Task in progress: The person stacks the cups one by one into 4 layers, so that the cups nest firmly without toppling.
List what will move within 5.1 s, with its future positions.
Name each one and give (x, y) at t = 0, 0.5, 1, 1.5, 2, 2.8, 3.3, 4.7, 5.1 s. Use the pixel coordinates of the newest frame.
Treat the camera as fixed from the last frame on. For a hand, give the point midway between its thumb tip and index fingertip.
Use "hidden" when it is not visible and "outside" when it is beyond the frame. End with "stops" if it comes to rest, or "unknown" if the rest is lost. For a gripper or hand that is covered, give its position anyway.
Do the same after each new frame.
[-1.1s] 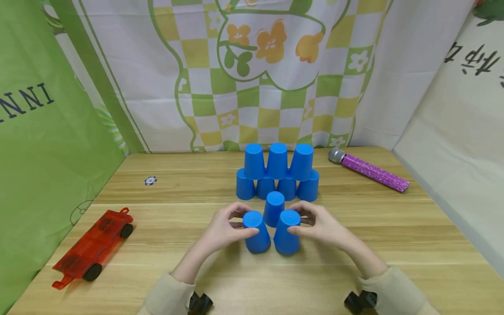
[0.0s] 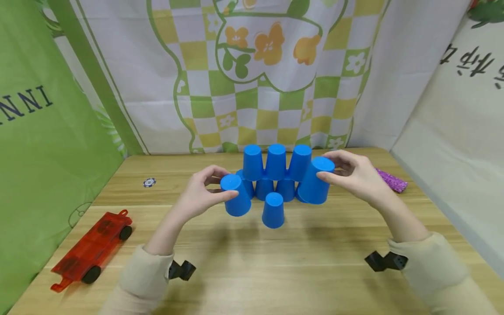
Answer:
blue plastic cup: (235, 195) (231, 170) (244, 135) (255, 131) (262, 134) stops
blue plastic cup: (316, 180) (318, 152) (306, 131) (299, 133) (293, 135) stops
left hand: (238, 184) (233, 157) (248, 122) (260, 117) (269, 121) (269, 121) (269, 121) (237, 139) (233, 161)
right hand: (322, 166) (323, 137) (312, 117) unknown

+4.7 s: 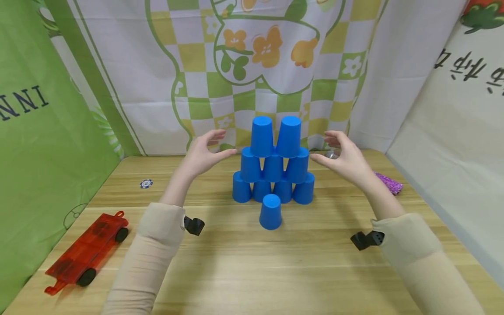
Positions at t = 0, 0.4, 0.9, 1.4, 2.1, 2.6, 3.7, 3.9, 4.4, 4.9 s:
blue plastic cup: (271, 212) (271, 212) (271, 212) (271, 212) (270, 212) (270, 211) (313, 186) (323, 178) (334, 147) (319, 112)
left hand: (235, 141) (231, 162) (238, 174) (244, 177) stops
right hand: (321, 145) (316, 169) (298, 191) (281, 198) (272, 202) (272, 202) (322, 173) (330, 164) (342, 132) (326, 96)

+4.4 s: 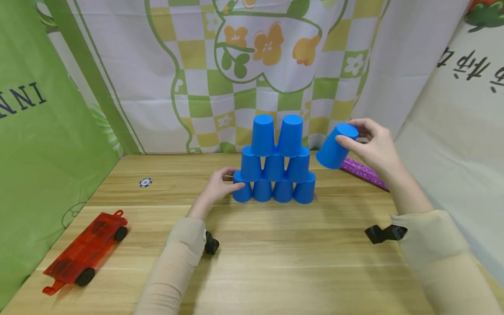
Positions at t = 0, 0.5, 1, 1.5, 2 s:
blue plastic cup: (336, 146) (322, 111) (297, 94) (279, 99) (279, 101)
right hand: (344, 132) (328, 95) (301, 76) (281, 82) (281, 84)

